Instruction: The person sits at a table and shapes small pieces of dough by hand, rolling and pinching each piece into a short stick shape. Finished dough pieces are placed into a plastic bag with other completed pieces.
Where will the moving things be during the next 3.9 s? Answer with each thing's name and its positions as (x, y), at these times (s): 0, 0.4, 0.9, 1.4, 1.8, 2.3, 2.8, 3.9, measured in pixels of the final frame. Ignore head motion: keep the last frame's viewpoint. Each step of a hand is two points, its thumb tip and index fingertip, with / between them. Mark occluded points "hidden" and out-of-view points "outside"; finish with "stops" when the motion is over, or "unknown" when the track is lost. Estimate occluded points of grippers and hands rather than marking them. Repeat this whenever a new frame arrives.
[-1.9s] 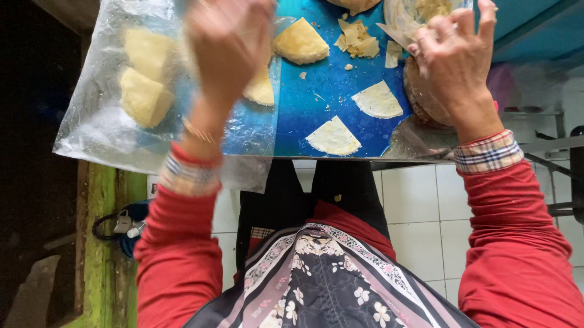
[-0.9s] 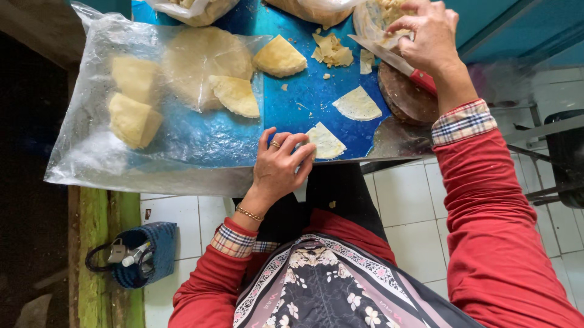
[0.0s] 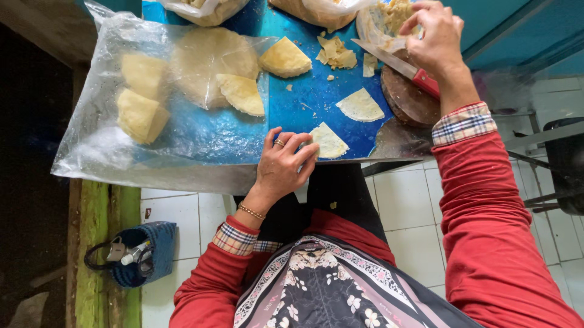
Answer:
right hand: (415, 41)/(405, 41) (383, 96)/(366, 86) (333, 150)/(334, 130) (324, 133)/(324, 124) (323, 126)/(328, 121) (326, 162)/(330, 128) (329, 159)/(326, 135) (338, 151)/(347, 131)

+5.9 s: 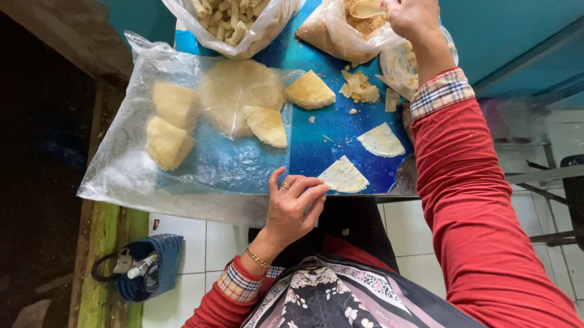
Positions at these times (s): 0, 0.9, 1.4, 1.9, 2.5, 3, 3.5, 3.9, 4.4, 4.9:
small plastic spoon: (368, 9) (379, 20) (360, 176) (356, 180) (372, 117) hidden hidden hidden hidden hidden
left hand: (323, 197)/(326, 189) (320, 185)/(323, 179) (336, 191)/(346, 177) (324, 191)/(330, 182) (323, 185)/(319, 179) (325, 184)/(320, 184) (340, 186)/(336, 182) (339, 192)/(338, 185) (336, 191)/(338, 185) (335, 188)/(336, 185)
right hand: outside (401, 17)/(397, 21) (375, 175)/(372, 169) (382, 186)/(370, 178) (400, 113)/(397, 111) unknown

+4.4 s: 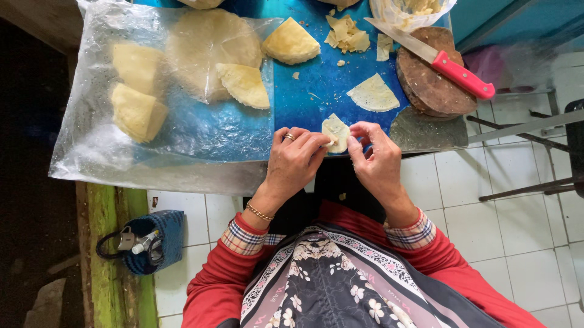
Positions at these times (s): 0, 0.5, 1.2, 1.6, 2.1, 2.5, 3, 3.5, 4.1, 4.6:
thin triangular dough wrapper: (335, 134) (332, 127) (332, 127) (335, 127) (338, 123) (333, 119) (329, 104) hidden hidden hidden
thin triangular dough wrapper: (373, 94) (373, 94) (373, 94) (373, 94) (373, 94) (373, 94) (373, 94) (373, 94) (365, 88) (330, 106)
left hand: (325, 148)/(326, 142) (324, 146)/(324, 142) (324, 130)/(322, 129) (328, 129)/(326, 129) (330, 126)/(330, 124) (329, 120)/(329, 114) (311, 105)/(316, 96) (309, 106)/(314, 98) (324, 106)/(328, 103) (310, 115)/(313, 107)
right hand: (351, 138)/(355, 128) (333, 155)/(331, 138) (335, 141)/(335, 136) (339, 129)/(342, 125) (341, 127)/(342, 120) (340, 122)/(340, 117) (335, 103)/(334, 95) (351, 11)/(354, 2) (361, 103)/(368, 97) (332, 116)/(334, 110)

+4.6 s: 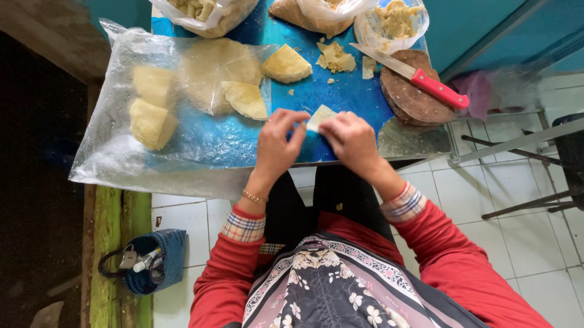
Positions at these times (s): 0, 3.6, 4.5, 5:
small plastic spoon: hidden hidden (330, 125) (341, 40)
left hand: (304, 125)/(307, 118) (299, 136)/(297, 136) (298, 138)/(302, 132) (302, 137)/(297, 131)
right hand: (325, 128)/(326, 122) outside (352, 124)/(342, 119) (369, 42)/(366, 41)

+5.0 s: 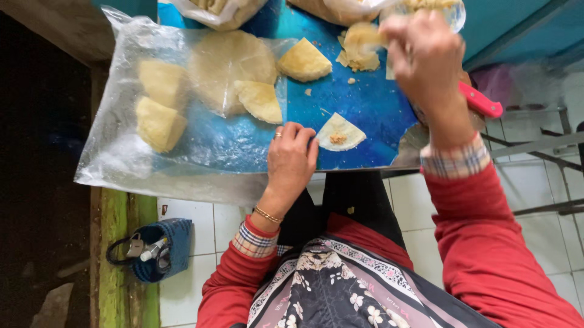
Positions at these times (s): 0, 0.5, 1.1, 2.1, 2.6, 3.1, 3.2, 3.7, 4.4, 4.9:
thin triangular dough wrapper: (340, 134) (340, 134) (341, 134) (336, 126) (338, 134) (336, 132) (338, 132) (337, 116) hidden hidden
thin stack of triangular dough wrappers: (260, 100) (260, 100) (260, 100) (260, 100) (260, 100) (260, 100) (260, 100) (260, 100) (260, 100) (296, 87)
left hand: (317, 141)/(313, 135) (320, 143)/(313, 138) (331, 140)/(326, 136) (334, 133)/(330, 132) (334, 144)/(332, 144) (334, 137)/(330, 134) (335, 138)/(332, 137) (312, 115)/(317, 109) (314, 123)/(318, 118) (306, 114)/(311, 111)
right hand: (397, 41)/(395, 41) (385, 42)/(385, 33) (349, 138)/(358, 129) (340, 134)/(344, 130) (341, 143)/(346, 139) (340, 138)/(343, 134) (344, 136)/(344, 131) (341, 121)/(343, 112) (286, 80)/(295, 70) (308, 87)/(308, 84)

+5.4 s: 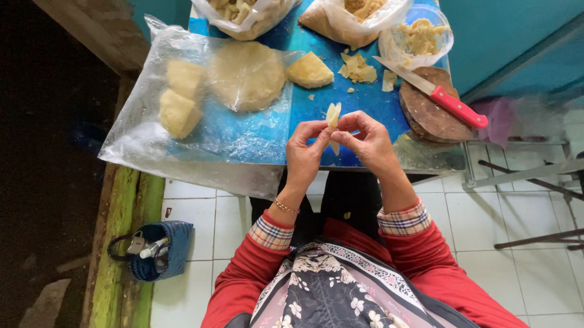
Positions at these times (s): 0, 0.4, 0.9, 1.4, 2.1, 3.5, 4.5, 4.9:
thin stack of triangular dough wrappers: (333, 121) (339, 134) (335, 139) (276, 133) (314, 143) (279, 152) (297, 153) (302, 154)
thin triangular dough wrapper: hidden hidden (347, 139) (350, 95) (332, 117) stops
thin triangular dough wrapper: hidden hidden hidden hidden hidden (300, 148) (337, 137) (331, 145)
left hand: (329, 129)/(328, 124) (333, 138)/(335, 133) (332, 140)/(333, 133) (270, 132)/(269, 129) (318, 141)/(313, 139) (268, 140)/(274, 146) (287, 143)/(292, 147) (288, 144)/(294, 148)
right hand: (336, 133)/(339, 126) (348, 137)/(346, 134) (353, 136)/(349, 130) (342, 107)/(347, 101) (333, 139)/(334, 128) (290, 170)/(298, 143) (346, 130)/(341, 123) (338, 140)/(333, 135)

